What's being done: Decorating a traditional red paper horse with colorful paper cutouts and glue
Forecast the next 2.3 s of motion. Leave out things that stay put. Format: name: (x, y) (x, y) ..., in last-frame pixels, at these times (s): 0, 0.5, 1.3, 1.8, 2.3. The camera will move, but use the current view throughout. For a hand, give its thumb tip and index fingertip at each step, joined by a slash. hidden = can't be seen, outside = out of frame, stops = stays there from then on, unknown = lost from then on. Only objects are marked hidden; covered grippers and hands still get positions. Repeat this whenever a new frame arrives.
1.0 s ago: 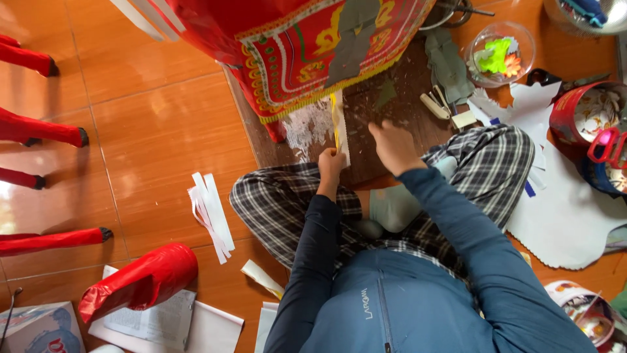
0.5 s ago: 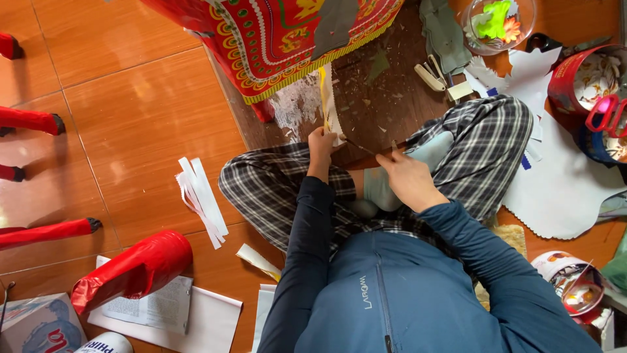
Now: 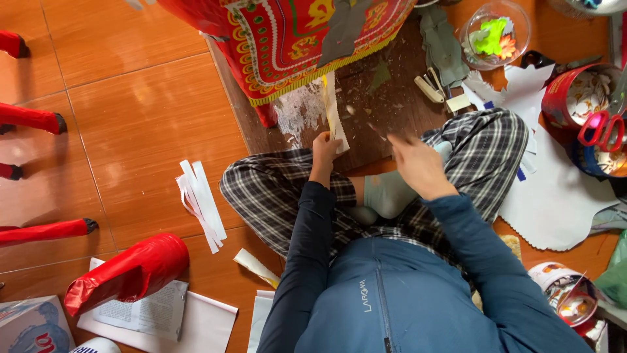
thin dark glue spreader: (379, 132) (345, 85) (346, 136) (349, 154) (359, 165)
left hand: (341, 138)/(336, 133) (328, 129)/(336, 139) (331, 134)/(337, 135) (315, 123)/(331, 127) (324, 129)/(324, 129)
right hand: (399, 149)/(386, 136) (361, 103)/(353, 88) (370, 155)/(352, 139) (378, 177)/(359, 159) (393, 192)/(375, 172)

